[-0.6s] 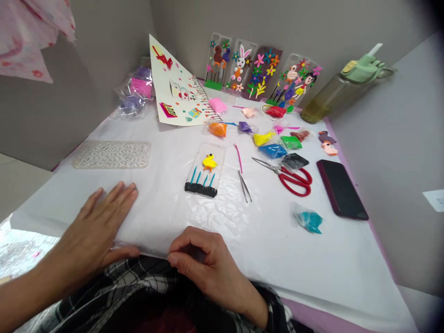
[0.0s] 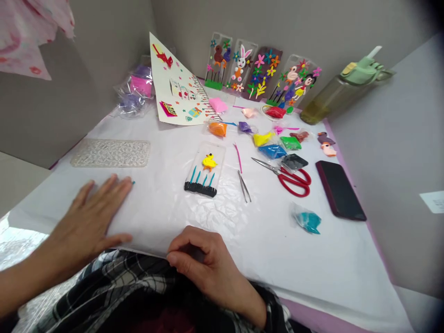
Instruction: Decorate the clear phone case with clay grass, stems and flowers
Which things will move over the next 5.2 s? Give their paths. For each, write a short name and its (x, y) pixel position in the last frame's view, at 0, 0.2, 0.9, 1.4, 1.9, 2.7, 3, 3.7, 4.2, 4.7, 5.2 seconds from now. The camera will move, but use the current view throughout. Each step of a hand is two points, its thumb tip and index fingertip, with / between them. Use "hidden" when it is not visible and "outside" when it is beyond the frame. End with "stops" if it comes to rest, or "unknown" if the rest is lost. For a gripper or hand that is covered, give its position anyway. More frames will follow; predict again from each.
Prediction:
thin teal clay strip: (132, 183) (138, 187) (114, 179) (124, 180) (118, 181) (105, 183) (100, 184) (104, 185) (107, 185) (111, 193) (112, 193)
left hand: (133, 237)/(131, 186) (134, 237)/(131, 186) (116, 206)/(116, 168) (121, 217)/(124, 177) (119, 229)/(120, 182) (109, 216)/(104, 172) (112, 219)/(106, 174) (116, 225)/(110, 179) (115, 226)/(105, 182) (95, 201)/(95, 191) (119, 232)/(111, 188)

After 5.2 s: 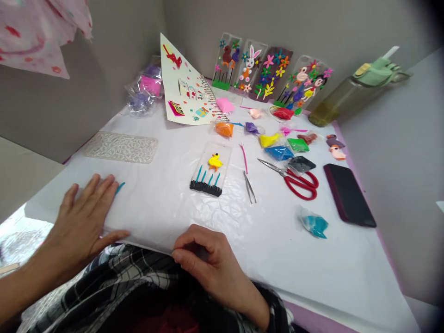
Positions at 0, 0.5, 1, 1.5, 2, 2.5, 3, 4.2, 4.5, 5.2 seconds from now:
thin teal clay strip: (119, 189) (125, 191) (108, 195) (122, 193) (112, 196) (120, 195) (126, 193) (121, 193) (100, 199) (102, 190)
left hand: (126, 227)/(119, 184) (127, 234)/(121, 189) (109, 224)/(99, 178) (117, 233)/(110, 185) (109, 245)/(111, 196) (114, 242)/(112, 189) (124, 243)/(129, 197) (108, 209)/(119, 181) (97, 232)/(99, 188) (114, 226)/(106, 187)

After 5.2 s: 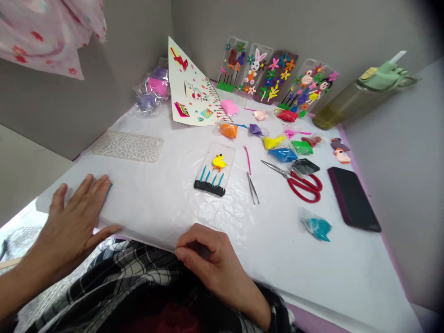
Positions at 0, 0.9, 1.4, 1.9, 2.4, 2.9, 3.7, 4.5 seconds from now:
thin teal clay strip: (110, 187) (112, 191) (113, 193) (162, 188) (224, 182) stops
left hand: (120, 222)/(114, 184) (119, 228)/(123, 192) (106, 197)/(105, 195) unknown
right hand: (173, 253)/(174, 263) (173, 252)/(175, 261) (172, 252)/(174, 262) (171, 253)/(171, 264) (163, 258)/(166, 263) (163, 262)/(162, 264) (161, 263)/(158, 259) (161, 263)/(158, 260)

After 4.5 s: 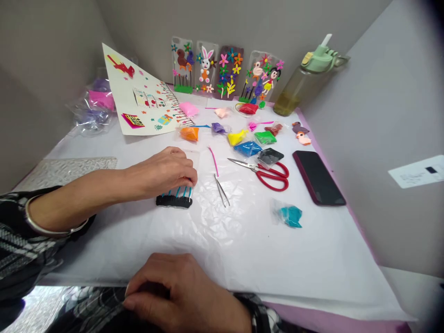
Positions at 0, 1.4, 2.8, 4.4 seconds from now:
left hand: (193, 179)/(188, 189) (195, 181)/(193, 180) (183, 195)/(196, 188) (166, 206)/(181, 192)
right hand: (111, 314)/(114, 307) (109, 313)/(115, 310) (109, 312)/(116, 307) (107, 309)/(130, 308)

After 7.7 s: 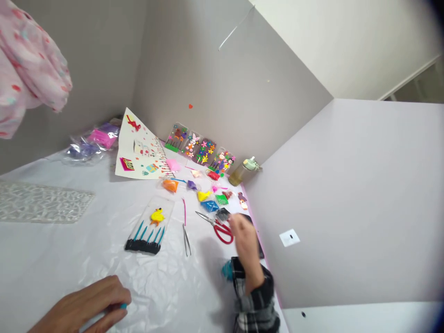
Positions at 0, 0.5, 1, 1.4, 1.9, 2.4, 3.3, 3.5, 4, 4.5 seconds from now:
plastic bag of teal clay: (228, 270) (225, 273) (142, 312) (143, 298) (140, 300) outside (150, 300) (148, 310) (151, 305) (118, 324)
right hand: (232, 217)/(232, 235) (227, 271)/(233, 275) (153, 303)/(160, 322) (150, 295)/(155, 314) (142, 303)/(149, 322) (136, 311)/(144, 329) (148, 291)/(151, 280) (132, 313)/(144, 279) (138, 315)/(137, 288) outside

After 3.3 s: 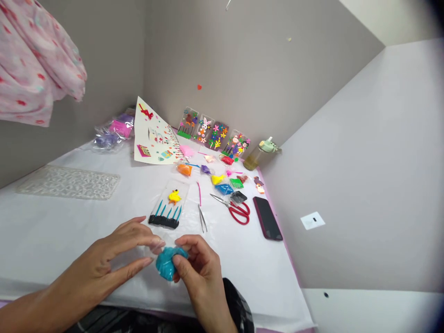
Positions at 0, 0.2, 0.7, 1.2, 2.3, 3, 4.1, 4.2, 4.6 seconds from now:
plastic bag of teal clay: (170, 262) (169, 269) (172, 267) (146, 277) (156, 271) (161, 262) (153, 267) (155, 266) (156, 264)
left hand: (149, 257)/(157, 246) (148, 259)/(158, 255) (148, 264)/(151, 267) (150, 289)/(162, 261) (147, 257)/(147, 275) (147, 242)/(142, 259) (162, 253)/(157, 262) (162, 254)/(157, 264) (159, 254)/(155, 261)
right hand: (168, 254)/(171, 248) (156, 270)/(165, 246) (162, 273)/(159, 253) (154, 289)/(156, 297) (177, 247)/(175, 276) (182, 242)/(191, 265) (170, 258)/(167, 271) (171, 260)/(169, 273) (169, 259)/(166, 270)

